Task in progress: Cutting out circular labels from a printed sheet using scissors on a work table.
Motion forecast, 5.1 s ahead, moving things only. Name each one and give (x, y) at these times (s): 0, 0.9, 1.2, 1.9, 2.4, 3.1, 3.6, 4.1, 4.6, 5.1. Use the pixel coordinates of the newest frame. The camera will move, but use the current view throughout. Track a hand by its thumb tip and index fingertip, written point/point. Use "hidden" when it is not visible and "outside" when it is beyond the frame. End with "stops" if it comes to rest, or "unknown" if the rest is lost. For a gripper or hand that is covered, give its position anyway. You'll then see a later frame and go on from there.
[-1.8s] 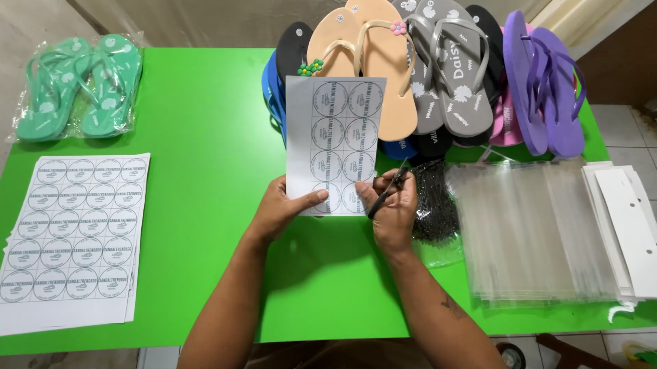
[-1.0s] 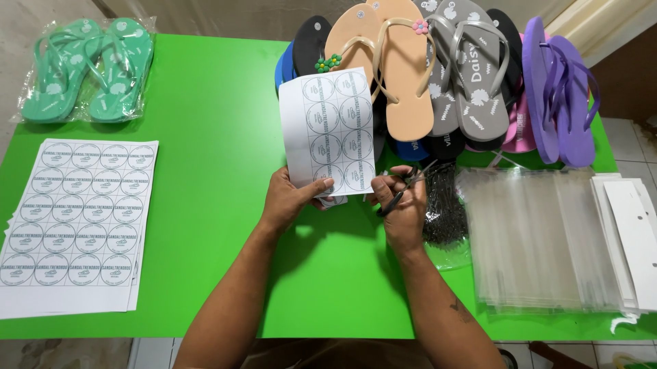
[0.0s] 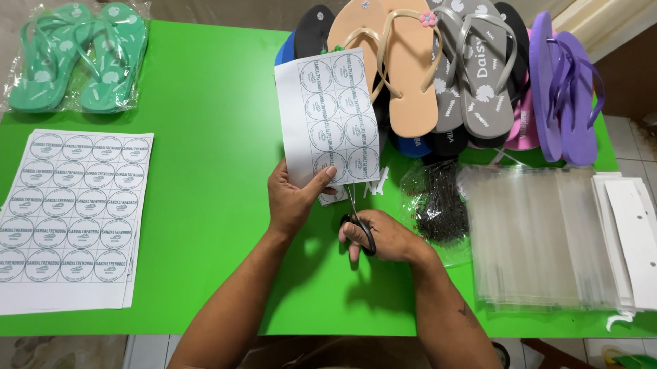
white sheet with eight circular labels: (327, 119) (337, 126) (337, 126) (336, 125) (335, 126) (333, 125) (333, 125) (321, 133) stops
left hand: (335, 167)/(320, 164) (343, 173)/(328, 169) (341, 174)/(327, 168) (341, 173)/(325, 166) (348, 173)/(330, 164) (347, 172)/(329, 164) (347, 172)/(329, 163) (328, 158)/(314, 154) (341, 175)/(326, 164) (342, 175)/(326, 163)

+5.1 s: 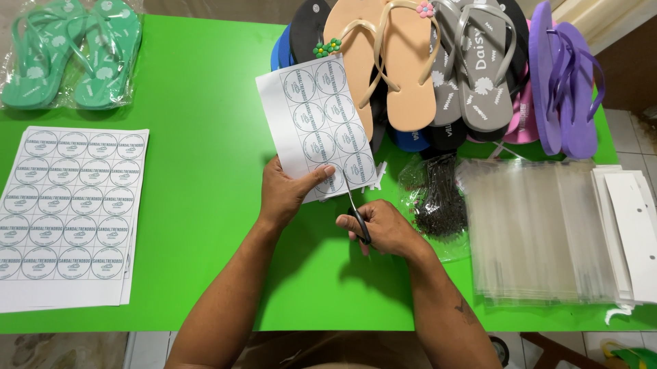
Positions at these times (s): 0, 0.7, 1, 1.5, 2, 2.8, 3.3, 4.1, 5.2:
white sheet with eight circular labels: (316, 129) (320, 129) (321, 132) (321, 132) (321, 132) (325, 140) (325, 140) (325, 142) (327, 150)

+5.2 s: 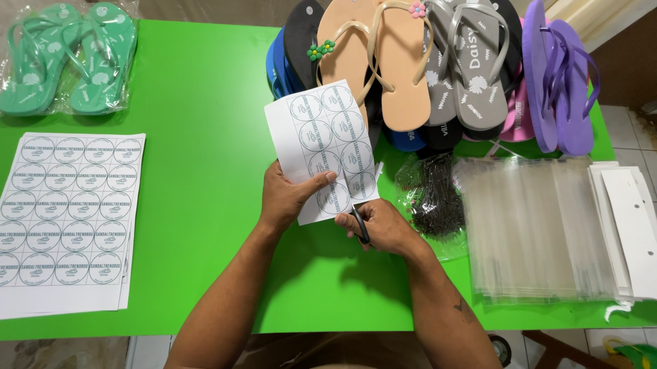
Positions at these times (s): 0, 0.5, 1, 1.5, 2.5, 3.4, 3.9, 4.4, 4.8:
white sheet with eight circular labels: (322, 152) (322, 152) (322, 151) (314, 158) (316, 160) (318, 162) (318, 162) (318, 162) (323, 167)
left hand: (340, 175)/(325, 163) (339, 176)/(326, 164) (340, 176)/(325, 163) (328, 163)/(309, 153) (333, 171)/(317, 156) (337, 174)/(319, 157) (335, 174)/(319, 159) (336, 174)/(320, 158) (341, 179)/(326, 162)

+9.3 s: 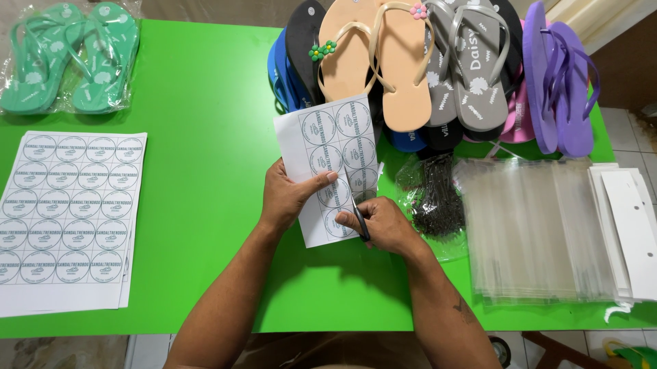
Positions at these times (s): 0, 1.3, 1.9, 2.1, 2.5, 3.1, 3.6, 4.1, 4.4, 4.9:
white sheet with eight circular labels: (327, 169) (330, 180) (329, 178) (329, 177) (328, 178) (323, 182) (328, 188) stops
left hand: (340, 176)/(323, 166) (343, 177)/(326, 167) (341, 177)/(325, 166) (341, 177)/(323, 166) (341, 177)/(323, 166) (330, 168)/(311, 156) (339, 177)/(324, 165) stops

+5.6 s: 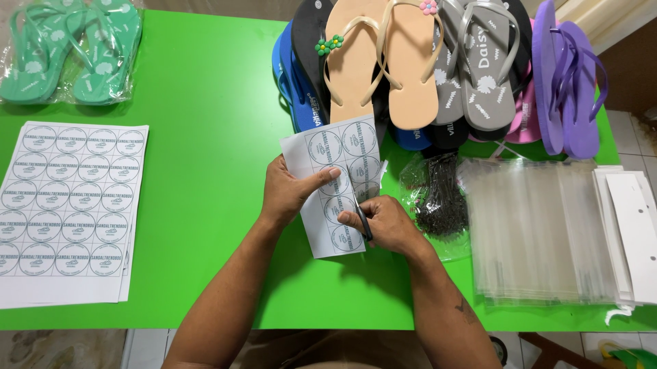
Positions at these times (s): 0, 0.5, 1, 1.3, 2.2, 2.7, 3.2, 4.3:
white sheet with eight circular labels: (332, 184) (335, 189) (337, 190) (336, 190) (335, 190) (335, 197) stops

